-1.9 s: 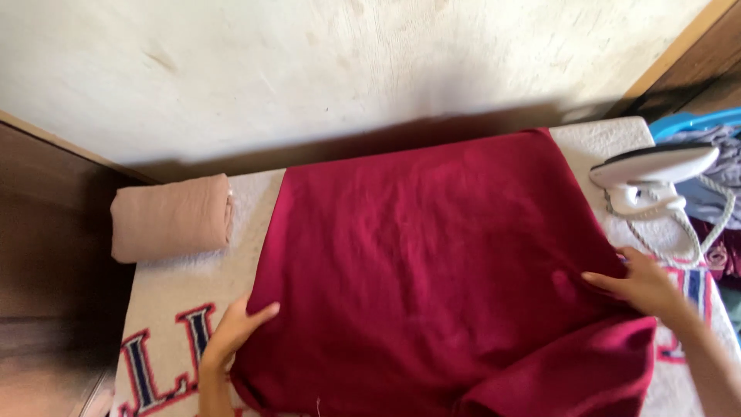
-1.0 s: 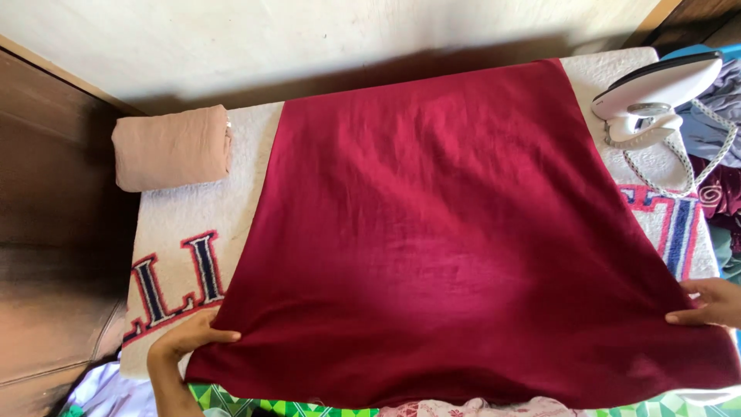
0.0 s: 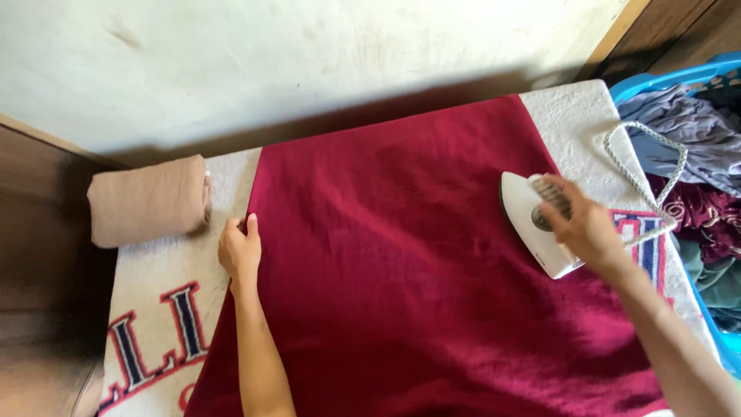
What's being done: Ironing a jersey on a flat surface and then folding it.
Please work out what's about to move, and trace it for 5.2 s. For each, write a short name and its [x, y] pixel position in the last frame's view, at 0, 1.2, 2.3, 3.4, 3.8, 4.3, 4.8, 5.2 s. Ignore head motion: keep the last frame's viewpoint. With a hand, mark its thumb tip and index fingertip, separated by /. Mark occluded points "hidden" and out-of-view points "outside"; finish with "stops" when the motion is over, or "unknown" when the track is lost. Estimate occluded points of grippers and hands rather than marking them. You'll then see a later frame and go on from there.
maroon jersey: [417, 266] [419, 268] [421, 263] [427, 247] [432, 261] [427, 252] [428, 260] [429, 260]
white corded iron: [541, 224] [520, 251] [474, 271] [401, 295] [370, 166] [355, 306] [330, 200] [319, 206]
left hand: [253, 217]/[242, 222] [254, 226]/[245, 227] [252, 225]/[247, 225] [252, 233]/[252, 236] stops
right hand: [545, 203]/[553, 174] [521, 239]/[518, 207] [479, 268]/[462, 240] [413, 296]/[385, 285] [372, 155]/[354, 129] [362, 305]/[332, 293] [337, 186]/[312, 164] [320, 200]/[296, 174]

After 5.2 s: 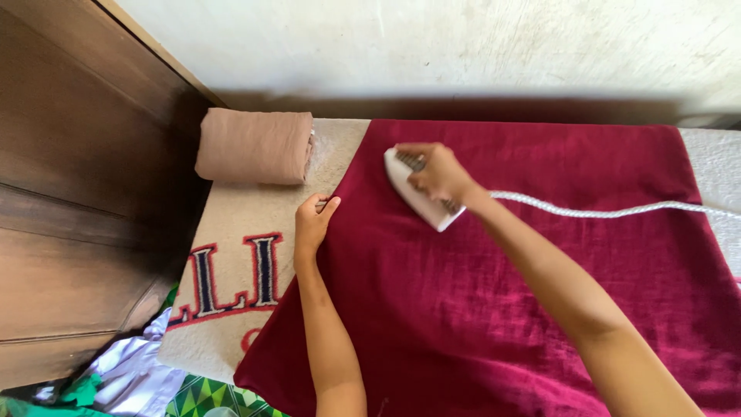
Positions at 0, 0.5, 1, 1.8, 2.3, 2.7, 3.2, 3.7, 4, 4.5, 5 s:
maroon jersey: [509, 272] [514, 260] [505, 273] [518, 254] [505, 278] stops
white corded iron: [423, 186] [390, 230] [406, 156] [459, 264] [479, 222] [490, 194] [589, 220] [690, 223] [669, 170] [663, 254] [617, 195]
left hand: [336, 198]/[334, 199] [338, 201]/[333, 200] [340, 202]/[337, 200] [333, 209]/[326, 208] [415, 206]/[391, 181] stops
right hand: [414, 181]/[396, 150] [384, 215]/[357, 201] [402, 139]/[388, 112] [446, 253]/[426, 226] [471, 206]/[458, 177] [487, 179]/[475, 145] [583, 206]/[587, 164] [683, 209]/[696, 164] [667, 158]/[677, 113] [640, 240]/[646, 194] [598, 180]/[603, 137]

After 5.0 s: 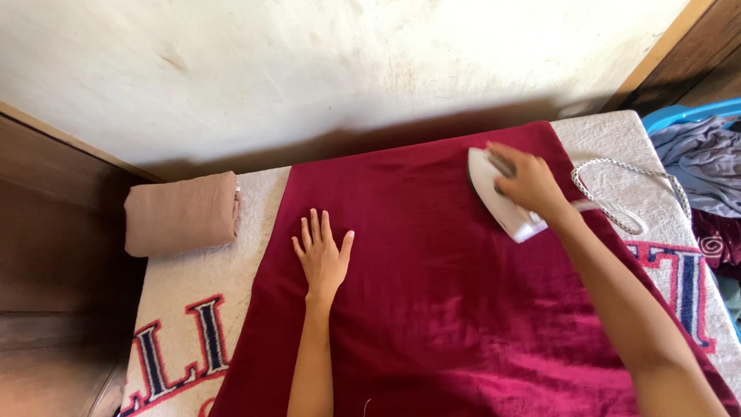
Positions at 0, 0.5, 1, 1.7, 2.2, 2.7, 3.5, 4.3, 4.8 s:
maroon jersey: [440, 278] [440, 278] [440, 278] [440, 278] [440, 287] [440, 276] [436, 255] [433, 273] [428, 271]
white corded iron: [505, 193] [495, 184] [627, 174] [647, 163] [662, 159] stops
left hand: [351, 235]/[321, 214] [348, 235]/[319, 214] [348, 234]/[320, 213] [304, 239]/[284, 226] [277, 225]/[267, 226] [285, 184]/[288, 183] [284, 162]/[268, 155] [214, 337]/[221, 331] [213, 361]/[213, 349]
right hand: [496, 181]/[491, 144] [494, 173]/[486, 136] [617, 155]/[650, 123] [618, 207]/[628, 193] [573, 217]/[594, 186] [577, 162]/[559, 149] [552, 115]/[563, 109] [659, 280]/[654, 273] [683, 347]/[665, 325]

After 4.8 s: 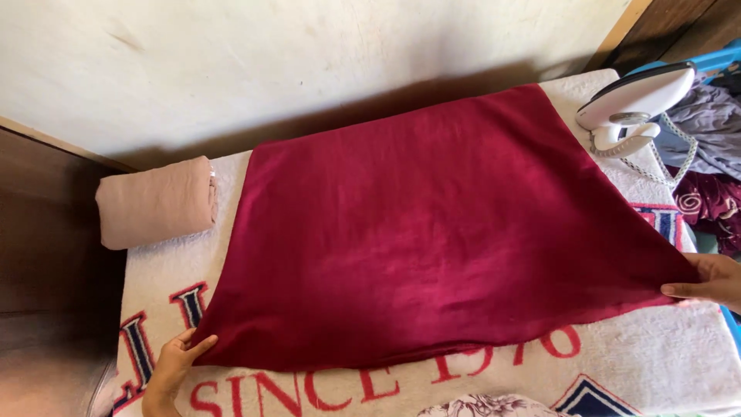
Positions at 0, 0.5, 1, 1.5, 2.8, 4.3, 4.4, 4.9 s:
white corded iron: [632, 107] [632, 107] [656, 93] [644, 254] [542, 142] [576, 263] [589, 289] [496, 144]
left hand: [214, 337]/[213, 327] [203, 364]/[185, 381] [321, 248]/[313, 232] [519, 119]/[523, 117] [447, 172]/[433, 145] stops
right hand: [662, 287]/[646, 269] [702, 276]/[714, 266] [617, 146]/[633, 134] [649, 263]/[663, 226] [540, 127]/[540, 99] [586, 271]/[583, 240] [597, 299]/[595, 266] [490, 127]/[490, 100]

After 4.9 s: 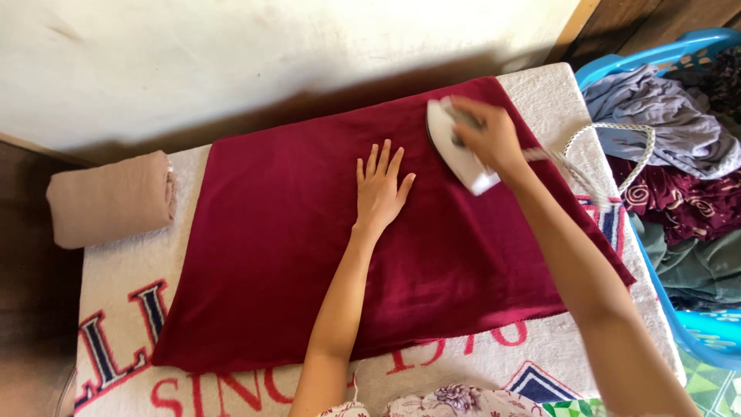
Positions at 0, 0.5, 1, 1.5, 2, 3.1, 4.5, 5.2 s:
maroon jersey: [373, 232] [373, 232] [373, 232] [373, 232] [373, 232] [373, 232] [368, 240] [370, 250]
white corded iron: [462, 145] [468, 220] [488, 304] [491, 308] [458, 321] [405, 163] [329, 344] [223, 347]
left hand: [412, 174]/[399, 148] [399, 163]/[397, 149] [396, 171]/[399, 157] [353, 199]/[347, 180] [308, 220]/[297, 202] [398, 266]/[376, 224] [189, 318]/[182, 327] [183, 321]/[178, 331]
right hand: [454, 128]/[454, 101] [477, 228]/[447, 200] [510, 324]/[464, 309] [516, 338]/[470, 317] [479, 343]/[439, 335] [396, 154]/[390, 123] [331, 357]/[296, 347] [208, 359]/[179, 348]

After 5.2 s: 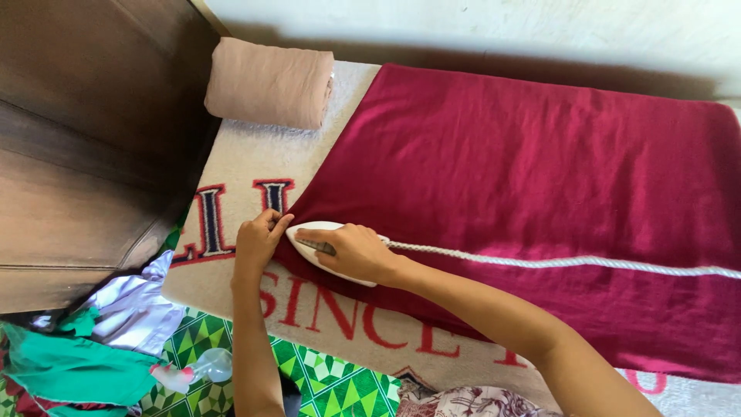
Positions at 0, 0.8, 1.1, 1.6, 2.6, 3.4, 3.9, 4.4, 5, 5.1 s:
white corded iron: [335, 250] [449, 242] [370, 227] [365, 212] [431, 137] [522, 104] [565, 227] [631, 158] [740, 190] outside
left hand: [291, 214]/[281, 221] [318, 184]/[305, 185] [313, 161]/[304, 177] [282, 171]/[295, 175] [348, 185]/[343, 161] [385, 192]/[378, 164] [379, 190]/[372, 163] [513, 200]/[510, 166] stops
right hand: [319, 255]/[298, 234] [443, 249]/[425, 220] [357, 235]/[335, 211] [355, 212]/[329, 200] [420, 127]/[407, 96] [521, 87]/[514, 56] [556, 242]/[533, 206] [637, 142]/[646, 106] outside outside

